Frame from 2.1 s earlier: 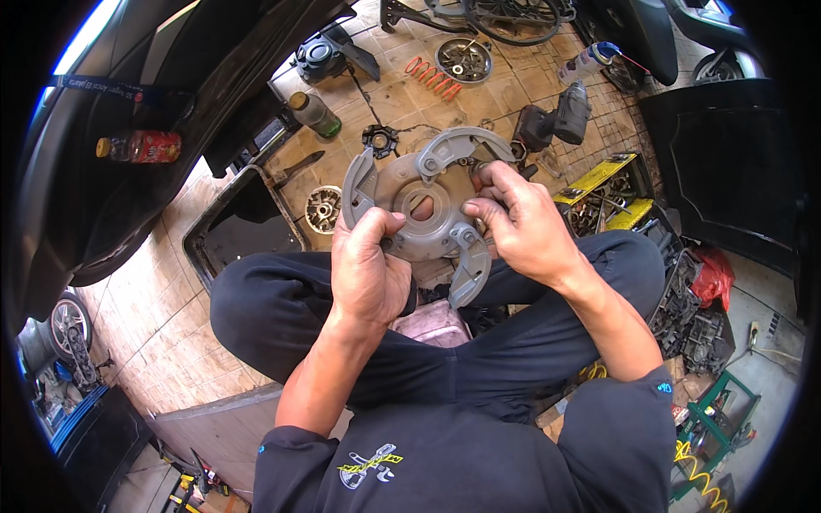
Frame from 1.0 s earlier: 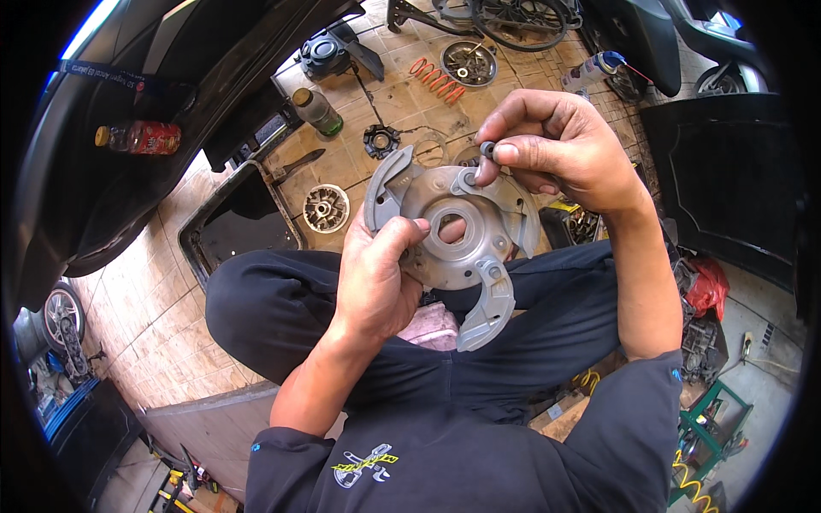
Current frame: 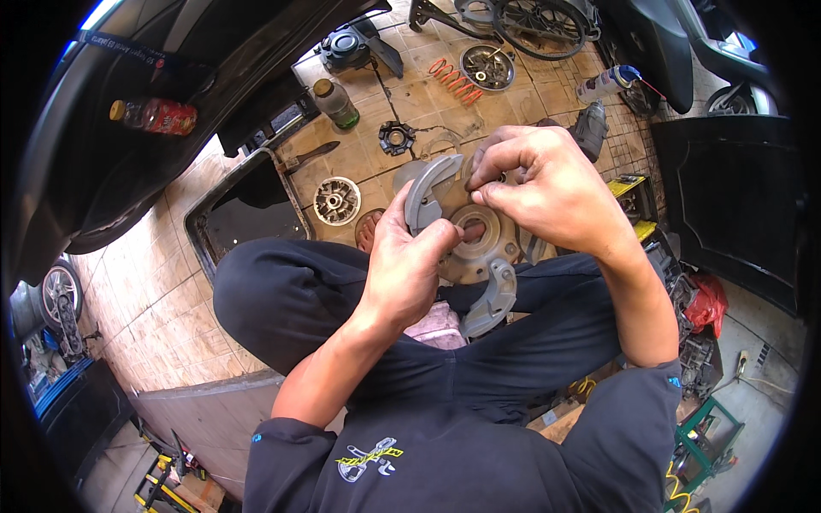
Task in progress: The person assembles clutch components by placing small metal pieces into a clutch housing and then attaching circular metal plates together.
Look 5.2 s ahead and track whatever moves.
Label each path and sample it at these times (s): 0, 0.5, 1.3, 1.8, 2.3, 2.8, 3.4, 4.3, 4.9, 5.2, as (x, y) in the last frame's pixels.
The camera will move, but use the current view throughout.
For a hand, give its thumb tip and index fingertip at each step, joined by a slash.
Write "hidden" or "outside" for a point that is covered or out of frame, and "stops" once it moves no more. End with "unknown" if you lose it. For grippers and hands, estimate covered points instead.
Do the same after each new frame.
grey three-shoe clutch assembly: (468, 233) (470, 247) (428, 191) (427, 191) (423, 185) (422, 183) (428, 181) (416, 180) (400, 172) (374, 175)
small dark damper ring: hidden hidden (484, 198) (468, 226) (416, 220) (415, 218) (402, 217) (384, 215) (390, 231) (368, 232)
left hand: (457, 224)/(456, 175) (464, 231)/(465, 185) (403, 189)/(413, 154) (404, 192)/(410, 155) (401, 194)/(404, 159) (401, 195)/(404, 173) (410, 193)/(410, 165) (356, 169)/(386, 144) (326, 173)/(362, 135) (303, 183)/(336, 145)
right hand: (488, 189)/(475, 178) (498, 192)/(489, 185) (508, 151)/(466, 190) (478, 223)/(458, 209) (438, 233)/(431, 224) (434, 226)/(434, 209) (441, 214)/(441, 198) (540, 220)/(494, 198) (484, 230)/(481, 224) (466, 220)/(469, 212)

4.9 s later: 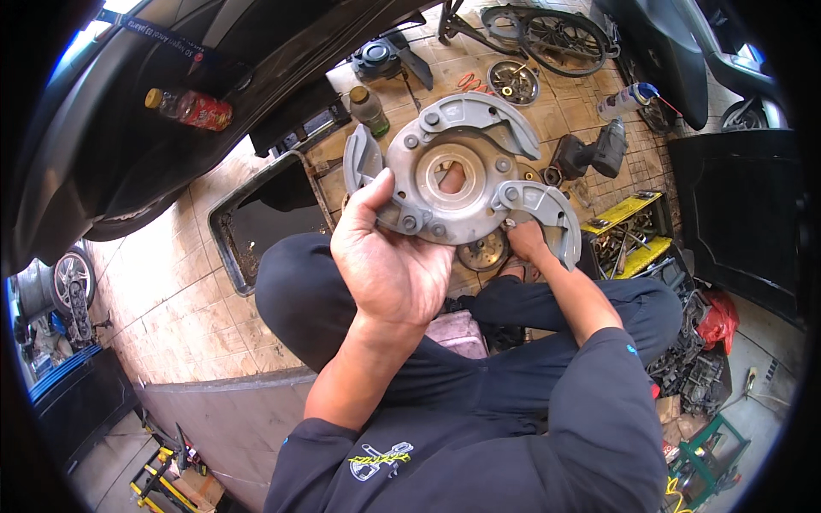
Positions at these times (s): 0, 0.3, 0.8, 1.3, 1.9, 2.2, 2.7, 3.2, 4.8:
grey three-shoe clutch assembly: (450, 176) (425, 176) (480, 181) (471, 193) (543, 239) (545, 262) (528, 259) (299, 170) (159, 336)
small dark damper ring: (437, 231) (416, 231) (463, 233) (469, 245) hidden hidden hidden hidden hidden
left hand: (380, 171)/(415, 138) (356, 179)/(388, 145) (416, 170)/(448, 136) (360, 171)/(425, 129) (444, 175)/(519, 181) (427, 172)/(525, 196) (426, 185)/(516, 192) (204, 196)/(243, 130) (155, 336)/(159, 264)
right hand: (515, 240)/(512, 235) (498, 230)/(502, 222) (535, 219)/(535, 218) (649, 167)/(548, 103) (698, 265)/(612, 146) (705, 274)/(573, 165) (641, 243)/(540, 196) (524, 107)/(520, 112) (479, 237)/(489, 242)

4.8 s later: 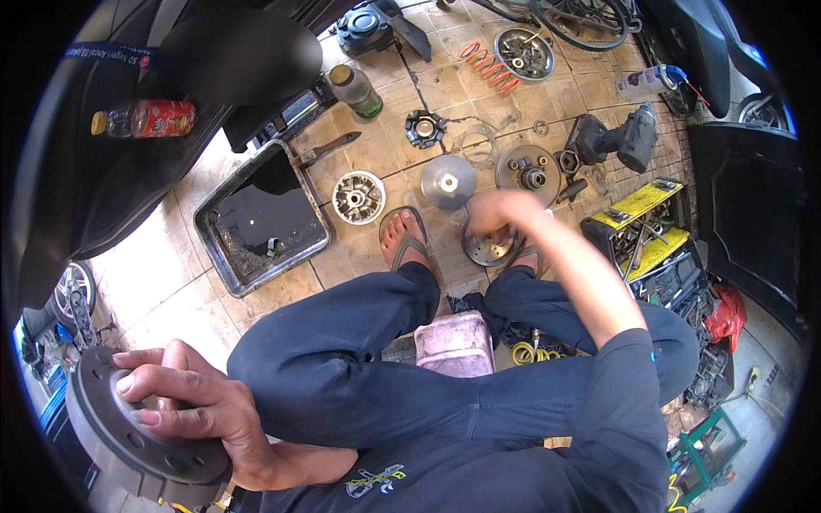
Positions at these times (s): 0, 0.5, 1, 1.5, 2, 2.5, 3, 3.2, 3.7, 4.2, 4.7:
grey three-shoe clutch assembly: (141, 430) (137, 454) (151, 483) (122, 435) (146, 245) (279, 94) (171, 193) (133, 270) (179, 461) (192, 419) (245, 406)
crumpled white tissue: (539, 219) (539, 219) (539, 219) (539, 219) (539, 219) (539, 219) (539, 219) (539, 219) (539, 219) (539, 219) (524, 213)
left hand: (138, 431)/(119, 347) (140, 448)/(111, 382) (143, 487)/(115, 442) (115, 420)/(110, 382) (139, 227)/(158, 154) (262, 81)/(279, 50) (167, 173)/(206, 116) (137, 247)/(148, 190) (168, 470)/(139, 383) (179, 446)/(163, 404) (225, 421)/(221, 394)
right hand: (479, 232)/(490, 236) (487, 231)/(487, 226) (508, 179)/(512, 169) (586, 218)/(585, 217) (541, 267)/(537, 267) (524, 243)/(530, 245) (519, 253)/(526, 255) (513, 256)/(522, 257) (516, 266)/(524, 264) (556, 259)/(557, 248) (516, 224)/(518, 217)

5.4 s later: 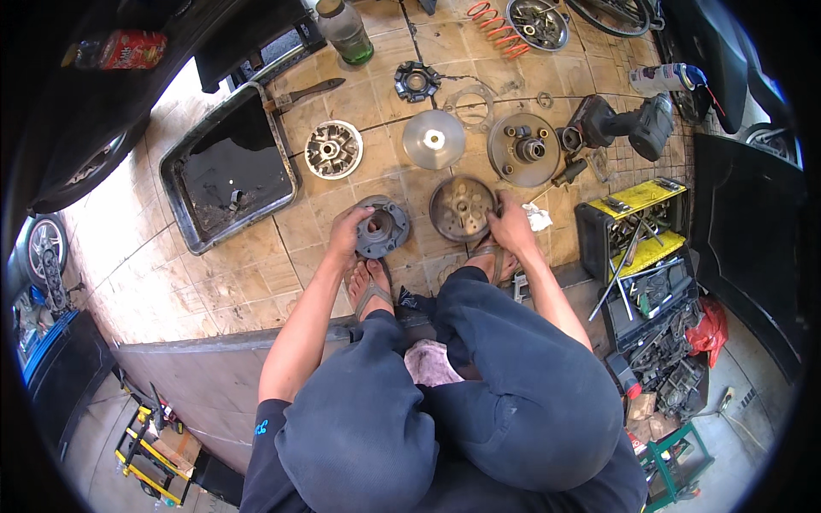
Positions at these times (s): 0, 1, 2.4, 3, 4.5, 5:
grey three-shoe clutch assembly: (378, 227) (395, 210) (398, 196) (407, 182) (398, 180) (393, 179)
round dark clutch bell: (463, 208) (457, 225) stops
smooth silver pulley disc: (434, 139) (464, 99) (483, 97) stops
left hand: (365, 207)/(375, 208) (405, 197)/(396, 176) (395, 203)/(394, 198) (382, 193)/(372, 181) (400, 206)/(389, 185) (396, 203)/(393, 193)
right hand: (491, 211)/(499, 190) (459, 130)/(476, 77) (421, 192)/(416, 187) (429, 191)/(423, 184) (435, 167)/(424, 160) (411, 189)/(399, 180)

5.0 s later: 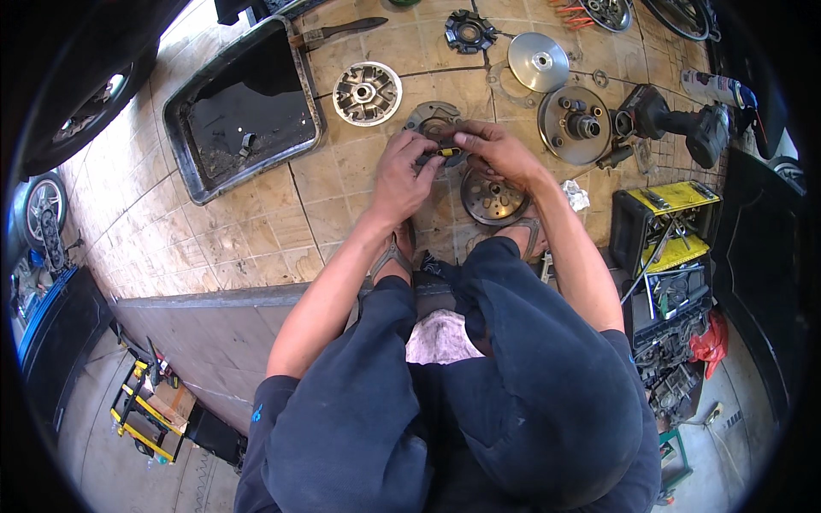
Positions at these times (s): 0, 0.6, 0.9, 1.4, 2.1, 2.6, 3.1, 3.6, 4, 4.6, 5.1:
small yellow clutch spring: (448, 151) hidden hidden hidden (439, 121) (436, 123) (433, 124) (438, 126) hidden hidden hidden
small yellow clutch spring: hidden hidden hidden hidden (479, 141) (469, 151) (438, 172) (429, 152) (423, 136) (431, 143) (439, 149)
left hand: (436, 160)/(434, 148) (406, 151)/(407, 120) (410, 151)/(412, 121) (417, 157)/(412, 130) (441, 175)/(442, 152) (441, 161)/(437, 148) (425, 181)/(424, 172) (415, 164)/(425, 144) (423, 164)/(420, 152) (436, 152)/(429, 142) (442, 154)/(439, 143)
right hand: (454, 146)/(440, 136) (430, 141)/(423, 131) (430, 143)/(425, 133) (436, 146)/(431, 142) (476, 143)/(469, 116) (468, 151)/(457, 111) (453, 175)/(446, 167) (447, 162)/(439, 155) (439, 166)/(437, 159) (575, 196)/(578, 179) (608, 178)/(607, 158)

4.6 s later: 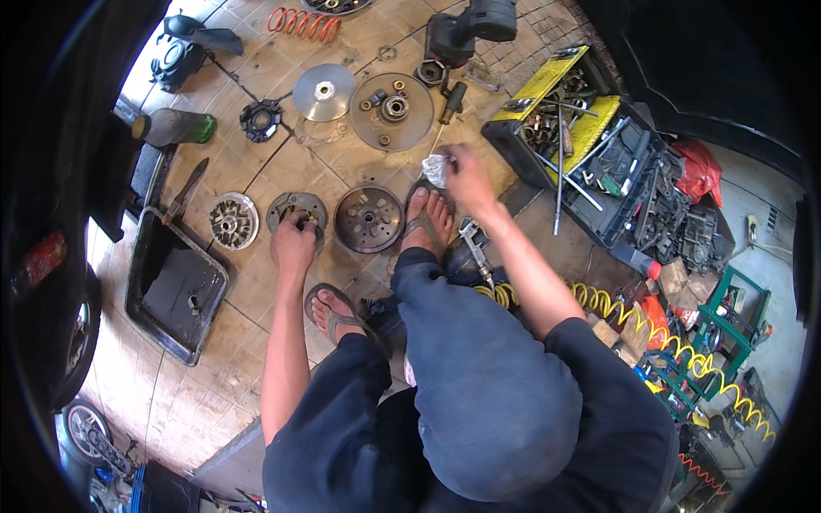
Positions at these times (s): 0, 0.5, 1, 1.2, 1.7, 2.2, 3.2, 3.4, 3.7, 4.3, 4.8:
grey three-shoe clutch assembly: (296, 219) (295, 218) (301, 216) (299, 216) (300, 218) (299, 217) (299, 209) (299, 206) (308, 203) (303, 202) (300, 203)
small yellow clutch spring: (305, 218) (309, 219) (315, 215) (312, 214) (314, 217) (314, 216) (310, 195) (311, 195) hidden hidden hidden
dark-handled screwdriver: (448, 113) (454, 101) (477, 197) (497, 229) (484, 245) (493, 243) (365, 220) (358, 219) (341, 212) (297, 186) (317, 204)
crumpled white tissue: (436, 169) (436, 169) (436, 169) (479, 185) (452, 197) (449, 201) (449, 201) (449, 201) (449, 201) (449, 201) hidden
left hand: (312, 222)/(305, 217) (313, 222)/(308, 215) (317, 223)/(310, 216) (315, 222)/(308, 214) (317, 223)/(311, 216) (317, 221)/(310, 215) (317, 211)/(293, 189) (319, 203)/(290, 181) (323, 198)/(296, 181) (323, 194)/(303, 181) (319, 203)/(303, 182)
right hand: (444, 165)/(435, 149) (460, 125)/(445, 110) (463, 201)/(468, 191) (492, 235)/(499, 230) (489, 240)/(478, 249) (501, 252)/(498, 254) (381, 238)/(371, 222) (374, 233)/(364, 212) (364, 231)/(351, 211) (317, 175)/(332, 171) (359, 202)/(354, 193)

